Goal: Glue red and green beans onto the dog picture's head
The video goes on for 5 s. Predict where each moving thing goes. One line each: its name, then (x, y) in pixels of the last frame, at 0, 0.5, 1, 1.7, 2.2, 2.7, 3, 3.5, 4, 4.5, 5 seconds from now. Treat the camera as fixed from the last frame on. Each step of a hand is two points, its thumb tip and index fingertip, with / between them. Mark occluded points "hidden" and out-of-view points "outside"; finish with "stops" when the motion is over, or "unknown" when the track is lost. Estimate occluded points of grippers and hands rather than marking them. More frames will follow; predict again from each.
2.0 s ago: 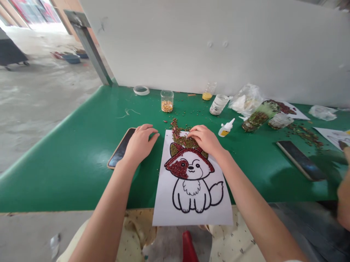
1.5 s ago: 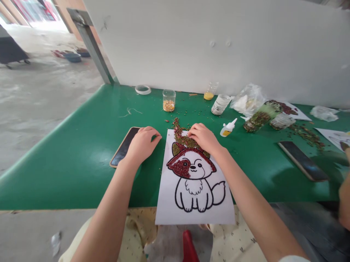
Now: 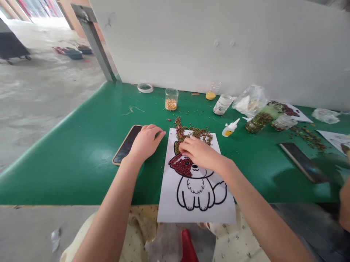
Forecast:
right hand: (184, 151)/(183, 156) (187, 153)/(185, 158) (185, 152)/(184, 156) (185, 153)/(183, 156) (185, 153)/(183, 156) (184, 153)/(182, 156) (184, 152)/(184, 157) (184, 155)/(184, 158) (186, 152)/(185, 158) (186, 153)/(185, 159) (201, 133)/(196, 136)

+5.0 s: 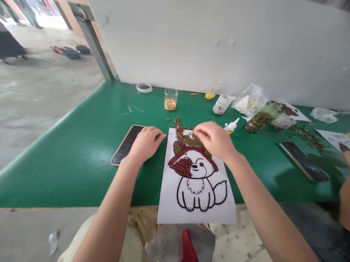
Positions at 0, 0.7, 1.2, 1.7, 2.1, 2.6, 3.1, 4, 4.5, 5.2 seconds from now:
left hand: (165, 135)/(163, 138) (158, 124)/(159, 127) (155, 129)/(158, 129) (154, 129)/(157, 129) (155, 130)/(158, 130) (157, 131)/(160, 132) (154, 131)/(158, 132) stops
right hand: (201, 133)/(196, 136) (225, 122)/(214, 119) (207, 134)/(198, 131) (209, 133)/(206, 136) (215, 134)/(208, 132) (213, 133)/(205, 126) (197, 131)/(190, 124) (194, 131)/(184, 128) (191, 131)/(182, 129) (189, 131)/(183, 131)

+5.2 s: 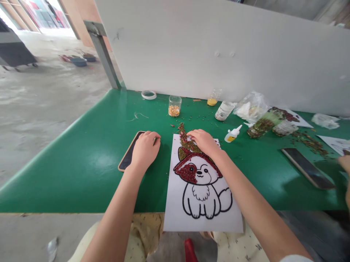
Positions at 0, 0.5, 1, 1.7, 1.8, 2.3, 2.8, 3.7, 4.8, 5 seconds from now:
right hand: (194, 137)/(187, 137) (194, 136)/(190, 136) (194, 157)/(193, 160) (196, 160)/(192, 159) (196, 160)/(191, 158) (196, 159)/(190, 157) (195, 160)/(192, 161) (197, 162)/(192, 163) (199, 156)/(198, 159) (192, 159)/(192, 162)

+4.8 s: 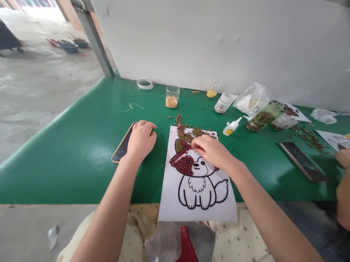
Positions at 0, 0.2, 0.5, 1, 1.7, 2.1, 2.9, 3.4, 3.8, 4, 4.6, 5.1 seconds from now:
small white glue bottle with yellow label: (231, 127) (231, 127) (231, 127) (231, 127) (231, 127) (232, 126) (202, 136) (199, 136) (198, 137) (199, 139) (195, 141) (195, 141)
left hand: (153, 131)/(157, 129) (153, 131)/(156, 129) (153, 131)/(156, 129) (154, 131)/(158, 129) (154, 131)/(158, 129) (157, 132)/(159, 128) (198, 141)/(204, 127) (200, 142)/(201, 141) (201, 143)/(199, 145) (205, 145)/(203, 145) (202, 146)/(202, 144) (201, 144)/(201, 143)
right hand: (195, 149)/(195, 151) (188, 152)/(188, 155) (188, 152)/(188, 155) (192, 153)/(192, 155) (245, 120)/(244, 113) (225, 130)/(235, 119) (203, 139)/(205, 136) (203, 141)/(198, 128) (205, 141)/(201, 120) (197, 151)/(194, 128) (191, 151)/(188, 136) (191, 150)/(188, 137)

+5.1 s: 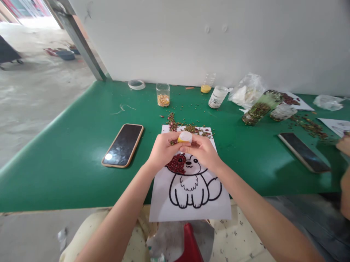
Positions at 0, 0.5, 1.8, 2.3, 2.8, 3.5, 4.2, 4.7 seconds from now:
small white glue bottle with yellow label: (184, 139) (184, 139) (184, 139) (184, 139) (183, 139) (179, 132) (139, 117) (140, 117)
left hand: (189, 142)/(190, 141) (188, 142)/(190, 141) (188, 142)/(189, 142) (187, 143)/(190, 141) (187, 142)/(190, 142) (184, 135)/(181, 136) (147, 117)/(145, 117) (148, 118)/(146, 121)
right hand: (179, 149)/(176, 136) (178, 150)/(175, 137) (178, 149)/(176, 138) (178, 150)/(176, 138) (178, 149)/(176, 137) (185, 140)/(187, 132) (185, 151)/(186, 155) (184, 151)/(185, 155)

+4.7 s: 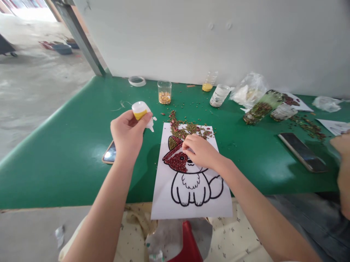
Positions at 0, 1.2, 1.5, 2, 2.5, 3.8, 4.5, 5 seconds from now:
small white glue bottle with yellow label: (142, 114) (145, 116) (146, 116) (179, 128) (218, 121) (225, 120) stops
left hand: (150, 115)/(148, 118) (154, 119)/(150, 118) (153, 119)/(152, 119) (171, 129)/(184, 124) (164, 130)/(174, 127) (171, 152)/(185, 152) stops
right hand: (185, 149)/(186, 153) (185, 148)/(186, 153) (185, 148)/(185, 153) (193, 124)/(183, 139) (209, 122)/(211, 119) (219, 122)/(221, 120) stops

